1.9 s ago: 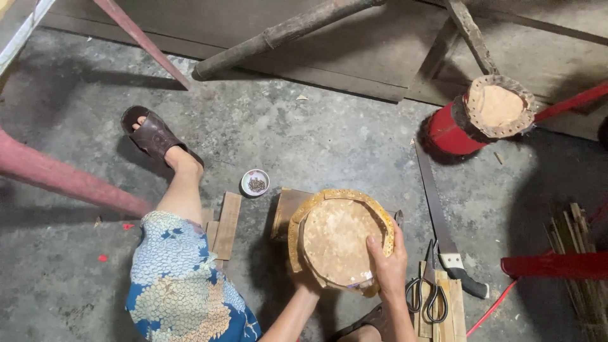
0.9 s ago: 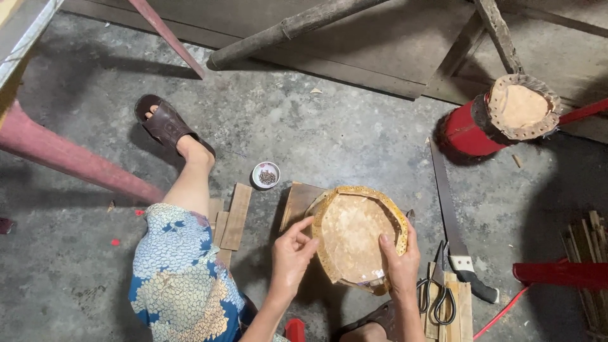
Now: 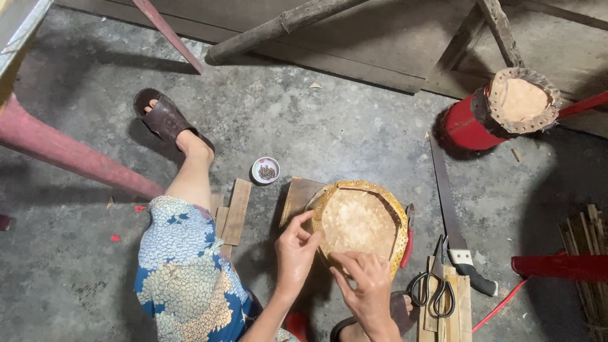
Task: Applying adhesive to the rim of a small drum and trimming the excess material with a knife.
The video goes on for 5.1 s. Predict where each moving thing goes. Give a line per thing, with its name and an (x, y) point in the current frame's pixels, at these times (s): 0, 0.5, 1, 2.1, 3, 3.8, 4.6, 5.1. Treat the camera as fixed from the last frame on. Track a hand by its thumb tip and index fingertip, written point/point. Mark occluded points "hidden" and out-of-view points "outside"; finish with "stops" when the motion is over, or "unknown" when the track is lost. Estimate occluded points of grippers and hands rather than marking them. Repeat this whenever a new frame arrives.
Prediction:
small drum with gold foil trim: (359, 228) (360, 228) (359, 228) (360, 227) (353, 206) stops
left hand: (319, 237)/(314, 214) (324, 198)/(321, 182) (340, 195)/(340, 186) (319, 253)/(329, 241) (326, 238)/(331, 224) (326, 242)/(331, 223) (328, 245)/(333, 225) (332, 233)/(333, 225)
right hand: (331, 270)/(332, 256) (333, 271)/(329, 261) (333, 273)/(327, 260) (333, 266)/(332, 257) (395, 220)/(398, 201) (404, 227)/(406, 208) (340, 257)/(345, 238) (340, 256)/(354, 234)

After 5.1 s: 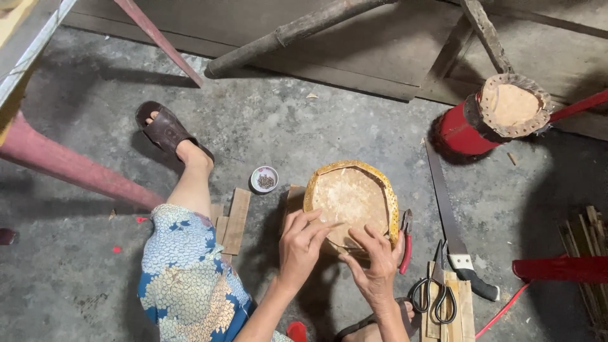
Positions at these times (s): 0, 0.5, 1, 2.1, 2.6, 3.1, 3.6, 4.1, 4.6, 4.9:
left hand: (329, 233)/(330, 225) (331, 243)/(331, 225) (330, 241)/(330, 225) (312, 187)/(309, 165) (316, 183)/(316, 173) (316, 182)/(316, 167) (305, 161)/(312, 160) (321, 167)/(324, 164) (324, 176)/(321, 164) (311, 180)/(317, 171)
right hand: (338, 256)/(351, 234) (340, 256)/(344, 236) (339, 251)/(338, 243) (348, 251)/(343, 240) (351, 252)/(346, 239) (353, 249)/(347, 238) (352, 249)/(346, 239) (350, 256)/(346, 242) (345, 251)/(342, 240) (343, 252)/(342, 244)

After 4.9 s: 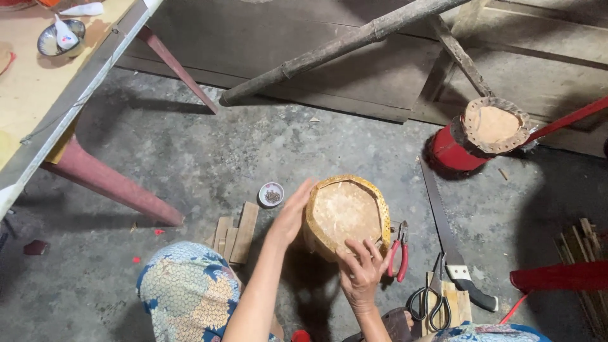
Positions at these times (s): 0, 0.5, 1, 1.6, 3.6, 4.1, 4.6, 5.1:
small drum with gold foil trim: (347, 214) (347, 215) (343, 215) (346, 216) hidden hidden (348, 229) (328, 212)
small white glue bottle: (65, 34) (65, 34) (65, 34) (65, 34) (65, 34) (75, 25) (126, 39) (308, 213)
left hand: (307, 193)/(314, 185) (313, 215)/(314, 189) (308, 219)/(313, 189) (336, 248)/(337, 239) (95, 60)/(83, 59) (93, 54)/(88, 48) (180, 92)/(177, 90) (312, 224)/(316, 218)

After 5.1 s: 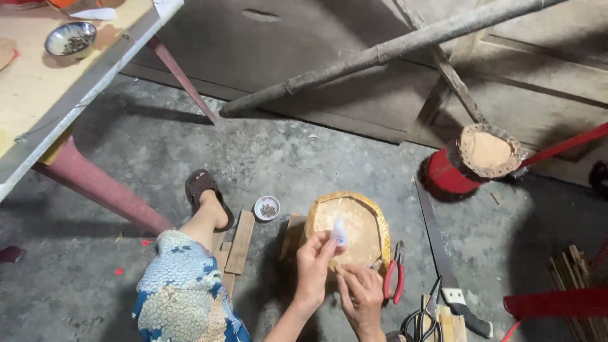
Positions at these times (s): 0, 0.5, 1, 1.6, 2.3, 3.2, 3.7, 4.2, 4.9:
small white glue bottle: (339, 233) (337, 246) (373, 254) (392, 254) (347, 270) (347, 267) stops
left hand: (335, 243)/(338, 236) (334, 253)/(335, 246) (330, 258)/(334, 247) (334, 268)/(335, 263) (328, 262)/(330, 243) (315, 214)/(312, 204) (319, 202)/(316, 205) stops
right hand: (340, 278)/(338, 267) (345, 272)/(355, 255) (359, 262)/(361, 254) (383, 262)/(388, 254) (342, 277)/(342, 266) stops

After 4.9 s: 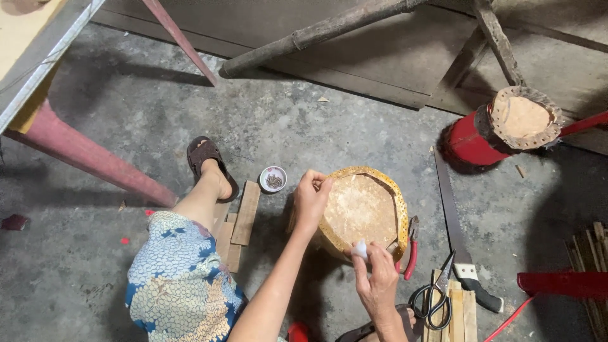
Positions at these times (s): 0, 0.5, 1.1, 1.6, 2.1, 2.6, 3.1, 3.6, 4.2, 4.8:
small white glue bottle: (360, 250) (360, 247) (362, 196) (357, 189) (357, 187) (355, 186) (356, 184) (371, 206) (460, 204) outside
left hand: (330, 182)/(325, 183) (329, 185)/(327, 175) (332, 182)/(334, 174) (331, 181)/(334, 175) (332, 180)/(335, 176) (331, 180)/(335, 176) (332, 180)/(335, 176) (331, 180)/(335, 175) (330, 184)/(333, 178) (329, 186)/(331, 180)
right hand: (354, 257)/(354, 249) (355, 254)/(359, 248) (365, 205)/(367, 195) (361, 196)/(364, 190) (362, 195)/(364, 189) (359, 192)/(361, 189) (361, 191)/(364, 190) (370, 209)/(370, 207) (447, 220)/(444, 203) (570, 267)/outside

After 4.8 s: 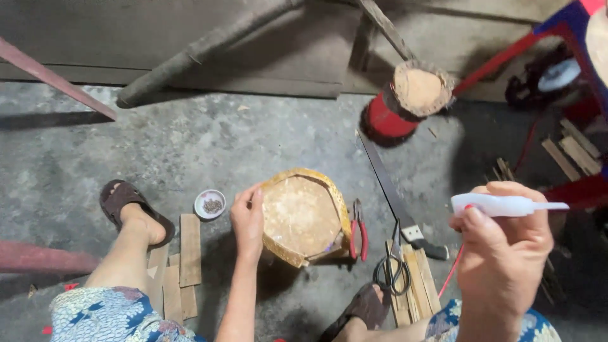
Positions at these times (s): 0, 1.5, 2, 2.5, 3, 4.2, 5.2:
small drum with gold foil trim: (301, 218) (310, 218) (312, 218) (314, 216) (315, 216) (313, 215) (308, 212)
small white glue bottle: (499, 205) outside outside outside outside outside (366, 205)
left hand: (261, 195)/(263, 187) (268, 192)/(270, 186) (270, 192)/(273, 187) (273, 192)/(275, 187) (275, 193)/(277, 186) (275, 192)/(277, 188) (269, 187)/(271, 181)
right hand: (470, 218)/(495, 193) outside/(604, 140) outside outside outside outside (373, 218)/(375, 192)

